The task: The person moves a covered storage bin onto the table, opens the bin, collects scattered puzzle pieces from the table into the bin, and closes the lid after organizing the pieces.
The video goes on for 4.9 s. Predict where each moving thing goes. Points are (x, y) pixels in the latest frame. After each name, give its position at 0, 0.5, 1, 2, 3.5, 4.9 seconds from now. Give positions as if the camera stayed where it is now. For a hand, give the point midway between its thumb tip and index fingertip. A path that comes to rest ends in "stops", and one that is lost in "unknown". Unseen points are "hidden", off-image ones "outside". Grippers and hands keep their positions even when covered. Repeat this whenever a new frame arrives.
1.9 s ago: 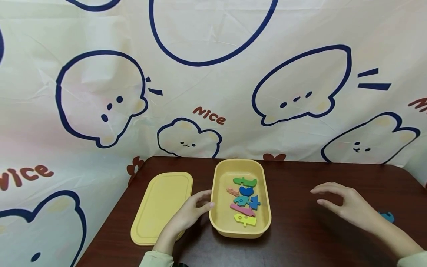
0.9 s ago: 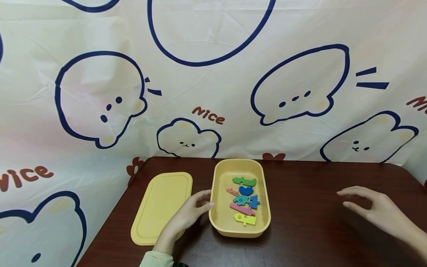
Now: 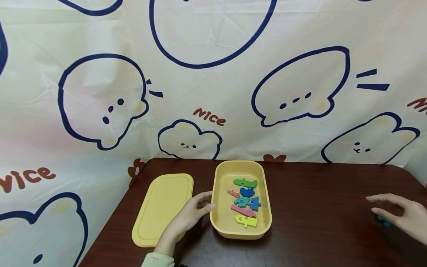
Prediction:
dark teal puzzle piece: (384, 220) (384, 220) (384, 220) (384, 220) (369, 210) (333, 211)
right hand: (365, 205) (373, 212) (377, 207) (376, 213) (357, 208) (323, 211)

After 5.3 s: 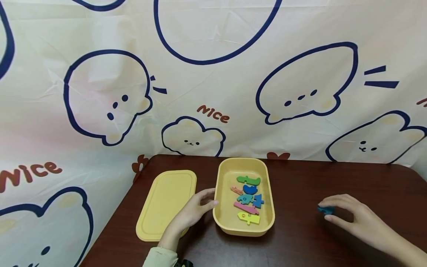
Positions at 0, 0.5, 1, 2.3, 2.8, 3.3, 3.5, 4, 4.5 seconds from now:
dark teal puzzle piece: (326, 210) (313, 209) (296, 210) (267, 206) (255, 205) (245, 206) (241, 207) (233, 209) (229, 210)
right hand: (317, 210) (304, 210) (288, 211) (259, 209) (247, 209) (238, 210) (234, 211) (224, 212) (219, 213)

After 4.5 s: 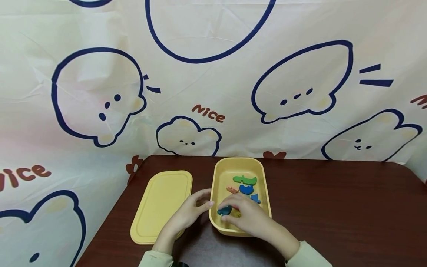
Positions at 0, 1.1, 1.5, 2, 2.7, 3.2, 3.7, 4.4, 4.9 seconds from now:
dark teal puzzle piece: (225, 211) (228, 220) (237, 224) stops
right hand: (215, 214) (213, 215) (220, 212) (229, 207) (257, 201) (272, 198) (286, 194) (304, 187) (306, 186)

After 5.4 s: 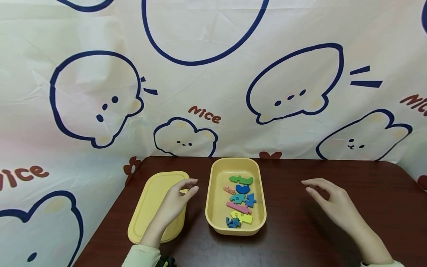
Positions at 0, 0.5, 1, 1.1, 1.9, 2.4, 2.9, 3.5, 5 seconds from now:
left hand: (194, 184) (180, 178) (168, 175) (166, 174) (157, 174) (152, 172) (154, 175) stops

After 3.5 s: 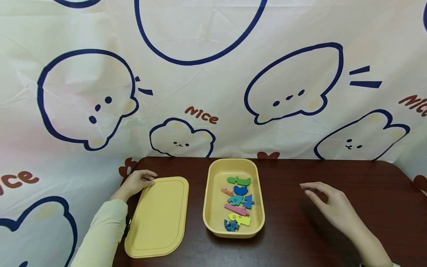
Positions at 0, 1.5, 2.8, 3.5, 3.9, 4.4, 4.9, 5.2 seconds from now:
yellow plastic bin lid: (157, 215) (158, 216) (158, 211) (166, 207) (180, 206) (193, 203) (206, 202) (213, 199)
left hand: (151, 179) (152, 177) (146, 169) (153, 164) (167, 163) (181, 159) (195, 159) (201, 156)
right hand: (298, 188) (297, 188) (295, 190) (293, 190) (292, 191) (290, 192) (288, 194) (287, 194)

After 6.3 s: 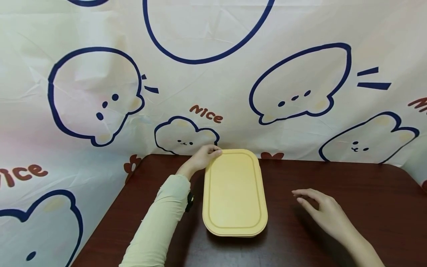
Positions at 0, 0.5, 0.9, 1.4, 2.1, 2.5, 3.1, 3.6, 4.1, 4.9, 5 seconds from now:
left hand: (218, 152) (221, 153) (220, 155) (220, 157) (217, 160) (218, 160) (216, 160) (212, 163) (209, 168) (205, 186) (206, 188)
right hand: (290, 195) (290, 195) (290, 195) (289, 196) (290, 195) (290, 195) (290, 195) (289, 195) (287, 195) (279, 197) (277, 196)

